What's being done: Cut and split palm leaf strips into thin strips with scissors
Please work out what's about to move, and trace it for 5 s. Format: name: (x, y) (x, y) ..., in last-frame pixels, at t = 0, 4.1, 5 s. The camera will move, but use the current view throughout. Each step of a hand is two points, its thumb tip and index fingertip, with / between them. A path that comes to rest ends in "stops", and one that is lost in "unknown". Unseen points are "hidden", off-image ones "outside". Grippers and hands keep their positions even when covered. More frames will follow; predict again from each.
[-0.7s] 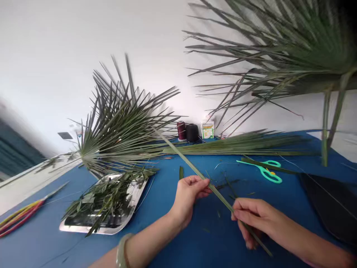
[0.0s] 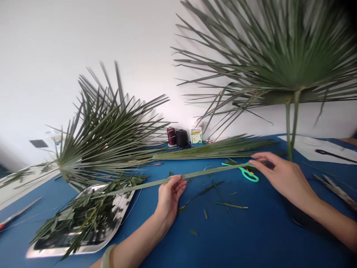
long green palm leaf strip: (176, 179) (195, 177) (172, 178)
left hand: (176, 173)/(178, 171) (195, 173)/(193, 174) (214, 173)/(212, 173)

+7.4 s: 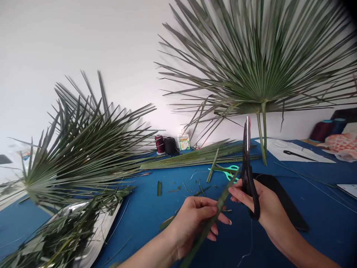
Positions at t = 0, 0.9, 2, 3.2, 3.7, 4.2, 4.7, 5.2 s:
long green palm leaf strip: (212, 220) (172, 174) (177, 178) (171, 183) (191, 214) (203, 176) (191, 183) (211, 221)
large black-handled scissors: (248, 171) (223, 197) (229, 184) (228, 185) (240, 171) (262, 158) (230, 182) (235, 179)
left hand: (220, 208)/(226, 211) (181, 168)/(178, 169) (176, 181)/(177, 180) (175, 182)/(176, 181) (204, 211)/(201, 209) (166, 167)/(169, 166) (168, 161)/(170, 159) (224, 214)/(216, 216)
right hand: (229, 188)/(235, 189) (217, 211)/(229, 215) (224, 192)/(244, 210) (224, 194)/(244, 211) (227, 187)/(230, 189) (237, 178)/(242, 176) (218, 206)/(224, 204) (220, 201)/(226, 202)

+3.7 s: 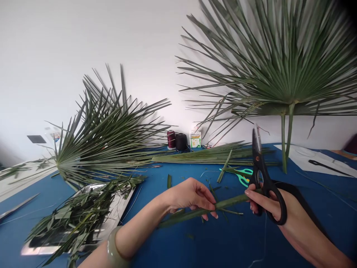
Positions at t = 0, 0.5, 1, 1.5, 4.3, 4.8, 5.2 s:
long green palm leaf strip: (204, 210) (217, 175) (205, 180) (225, 220) (214, 201) stops
large black-handled scissors: (261, 175) (289, 164) (248, 184) (254, 182) hidden hidden hidden
left hand: (219, 209)/(215, 207) (179, 162)/(181, 161) (182, 156)/(183, 155) (241, 216)/(231, 216) (211, 171)/(208, 177) stops
right hand: (245, 189)/(247, 192) (256, 182)/(261, 181) (233, 207)/(239, 206) (236, 202)/(241, 205) unknown

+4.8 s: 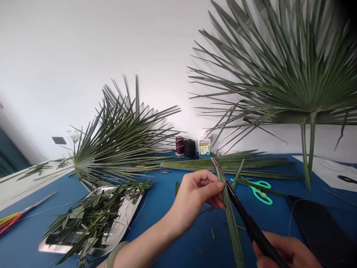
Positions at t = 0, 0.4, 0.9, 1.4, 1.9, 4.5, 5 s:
long green palm leaf strip: (230, 214) (230, 215) (246, 233) (251, 243) (211, 225) hidden (219, 181)
large black-handled scissors: hidden hidden (260, 211) (264, 205) (251, 201) (248, 203) (248, 203)
left hand: (225, 182)/(223, 189) (226, 183)/(224, 190) (246, 209)/(237, 206) (253, 220)/(244, 216) (229, 203)/(228, 197) unknown

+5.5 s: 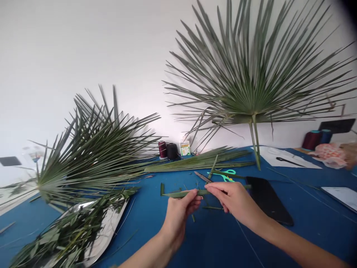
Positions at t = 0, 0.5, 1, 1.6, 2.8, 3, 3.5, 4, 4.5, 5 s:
long green palm leaf strip: (202, 192) (206, 205) (207, 213) (205, 206) (208, 202) stops
left hand: (197, 190)/(198, 192) (197, 197)/(199, 198) unknown
right hand: (207, 191)/(208, 194) (215, 204)/(221, 210) (215, 210)/(216, 217) (209, 209)/(212, 211) (208, 209)/(219, 228) (207, 209)/(219, 228) (206, 207)/(217, 227) (208, 210)/(221, 231) (206, 210)/(218, 232) (207, 209)/(217, 231)

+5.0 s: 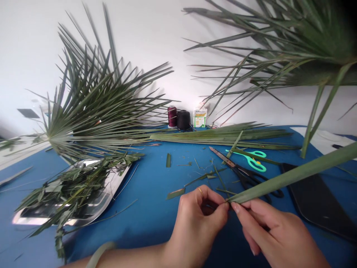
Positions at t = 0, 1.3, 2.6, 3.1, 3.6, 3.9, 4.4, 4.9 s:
long green palm leaf strip: (240, 198) (235, 195) (234, 196) (231, 215) (239, 205) (241, 208) (240, 211) (242, 216)
left hand: (228, 203)/(226, 208) (224, 208)/(227, 212) (226, 208)/(230, 213) (222, 183)/(228, 187) (234, 197)/(228, 196) (238, 203)/(230, 204) (237, 207)/(231, 204) (243, 211)/(237, 210)
right hand: (234, 203)/(249, 237) (239, 207)/(234, 214) (239, 209)/(234, 214) (245, 209)/(233, 211) (253, 209)/(246, 206) (254, 211)/(248, 210) (256, 218)/(252, 224) (254, 219)/(248, 227)

